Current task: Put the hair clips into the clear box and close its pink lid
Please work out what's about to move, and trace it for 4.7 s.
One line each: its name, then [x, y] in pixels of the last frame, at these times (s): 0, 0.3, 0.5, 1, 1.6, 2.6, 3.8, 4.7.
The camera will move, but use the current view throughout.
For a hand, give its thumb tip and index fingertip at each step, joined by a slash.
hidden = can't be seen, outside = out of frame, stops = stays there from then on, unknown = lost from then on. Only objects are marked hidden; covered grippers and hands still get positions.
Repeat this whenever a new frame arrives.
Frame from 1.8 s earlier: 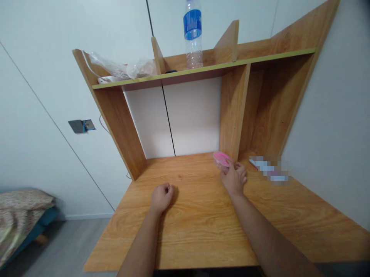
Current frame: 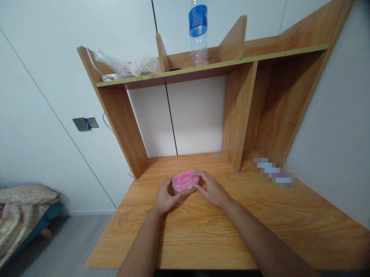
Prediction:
left hand: [184, 192]/[179, 182] [185, 193]/[179, 186] [187, 193]/[179, 188] [190, 193]/[179, 190] [190, 193]/[178, 190] [187, 191]/[178, 175] stops
right hand: [197, 185]/[193, 176] [193, 190]/[189, 177] [192, 191]/[187, 179] [196, 190]/[184, 180] [195, 191]/[182, 180] [193, 183]/[191, 180] [195, 184]/[195, 173] [196, 185]/[197, 173]

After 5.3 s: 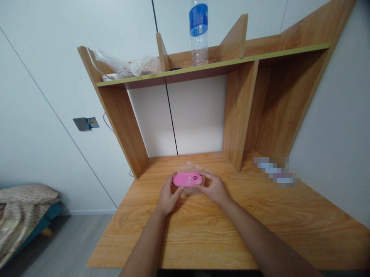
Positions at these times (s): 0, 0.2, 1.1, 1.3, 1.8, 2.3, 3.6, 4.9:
pink oval lid insert: [187, 179] [185, 179] [154, 183] [154, 182] [155, 175] [154, 179] hidden [149, 182]
left hand: [183, 187]/[178, 174] [179, 184]/[178, 175] [146, 177]/[150, 172] [149, 175]/[151, 172] [157, 175]/[155, 170] [161, 177]/[149, 170] unknown
right hand: [194, 186]/[195, 173] [193, 187]/[194, 174] [199, 177]/[198, 171] [199, 177]/[198, 171] [200, 177]/[197, 173] [200, 177]/[197, 173] [199, 177]/[196, 172] [196, 185]/[192, 171]

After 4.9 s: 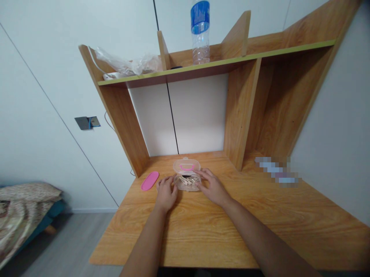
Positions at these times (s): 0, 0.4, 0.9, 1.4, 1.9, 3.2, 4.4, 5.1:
clear plastic box with hinged lid: [187, 178] [185, 177] [177, 180] [176, 180] [175, 176] [190, 175] stops
bunch of gold and black hair clips: [187, 181] [185, 181] [176, 184] [178, 208] stops
left hand: [176, 185]/[178, 177] [173, 184]/[175, 178] [171, 184]/[171, 183] [169, 184]/[170, 182] [168, 180]/[168, 179] [170, 181]/[174, 179] [173, 190]/[177, 186] [180, 185]/[177, 192]
right hand: [197, 184]/[193, 171] [195, 183]/[191, 179] [193, 192]/[182, 187] [194, 193]/[181, 190] [195, 193]/[182, 180] [198, 181]/[195, 175] [200, 177]/[199, 166] [201, 179]/[196, 177]

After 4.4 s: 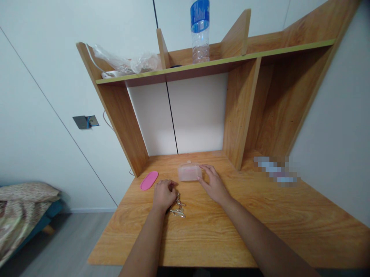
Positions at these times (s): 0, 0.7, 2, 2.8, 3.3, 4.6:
gold hair clip: hidden [182, 189] [180, 190] [182, 186] [181, 191] [195, 182]
left hand: [172, 189]/[176, 186] [179, 185]/[176, 191] [173, 180]/[172, 188] [176, 182]/[177, 190] [164, 177]/[168, 179] [178, 181]/[178, 178]
right hand: [200, 177]/[199, 166] [201, 179]/[195, 177] [184, 203]/[179, 200] [188, 189]/[182, 185] [189, 197]/[183, 195] [194, 183]/[191, 180]

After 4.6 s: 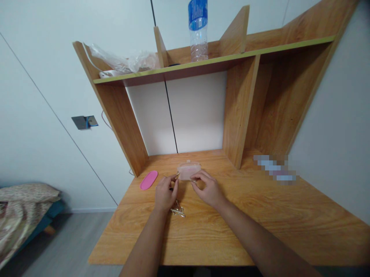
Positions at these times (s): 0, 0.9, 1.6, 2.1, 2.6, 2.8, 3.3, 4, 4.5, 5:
gold hair clip: [176, 176] [176, 175] [178, 178] [180, 180] [179, 176] [179, 177] [182, 181] [185, 183] [185, 185] [184, 182]
left hand: [178, 181]/[177, 177] [177, 182]/[181, 176] [177, 183]/[181, 183] [179, 183]/[182, 180] [180, 182]/[178, 174] [182, 182]/[176, 176] [184, 186]/[183, 182] [188, 189]/[189, 186] [187, 188]/[188, 187] [182, 185]/[184, 184]
right hand: [194, 182]/[191, 180] [196, 179]/[190, 179] [193, 181]/[191, 179] [191, 181]/[191, 178] [189, 182]/[191, 180] [189, 183]/[192, 178] [188, 187]/[189, 185] [189, 189]/[187, 181] [187, 189]/[187, 185] [189, 186]/[188, 182]

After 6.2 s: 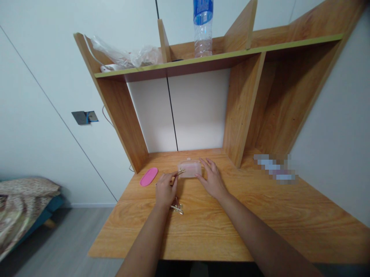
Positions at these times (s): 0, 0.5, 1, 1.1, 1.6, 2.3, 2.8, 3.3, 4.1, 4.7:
gold hair clip: [179, 173] [177, 171] [178, 169] [181, 171] [182, 172] [184, 180] stops
gold hair clip: [182, 172] [179, 169] [181, 169] [183, 171] [184, 172] [187, 180] stops
right hand: [198, 173]/[200, 159] [198, 176]/[198, 163] [196, 179]/[196, 174] [196, 179]/[196, 175] [196, 180]/[196, 176] [196, 180]/[197, 177] [197, 178]/[198, 175] [198, 179]/[197, 174] [197, 179]/[198, 168] [185, 202]/[178, 197]

